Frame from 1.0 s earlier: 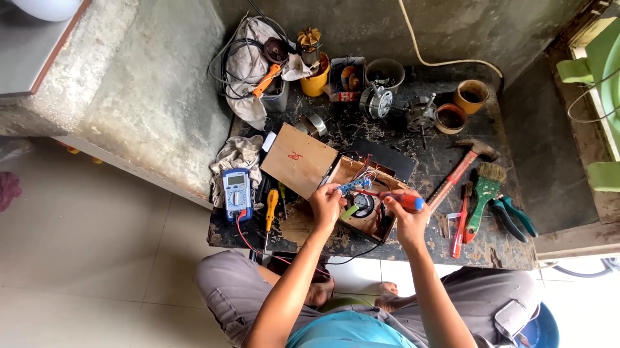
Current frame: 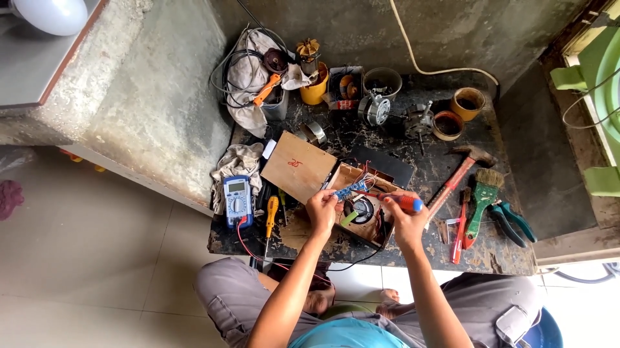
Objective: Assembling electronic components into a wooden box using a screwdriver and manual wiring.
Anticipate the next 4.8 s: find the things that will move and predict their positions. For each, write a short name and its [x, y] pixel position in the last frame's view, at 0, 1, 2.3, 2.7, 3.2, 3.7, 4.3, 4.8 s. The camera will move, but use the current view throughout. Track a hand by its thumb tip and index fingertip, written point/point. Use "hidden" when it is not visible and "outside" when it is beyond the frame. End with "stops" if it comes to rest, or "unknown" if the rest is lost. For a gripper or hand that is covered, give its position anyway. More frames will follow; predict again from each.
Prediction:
right hand: [381, 197]/[390, 193] [392, 192]/[402, 187] [387, 193]/[396, 188] [386, 194]/[397, 189] [379, 201]/[389, 196] stops

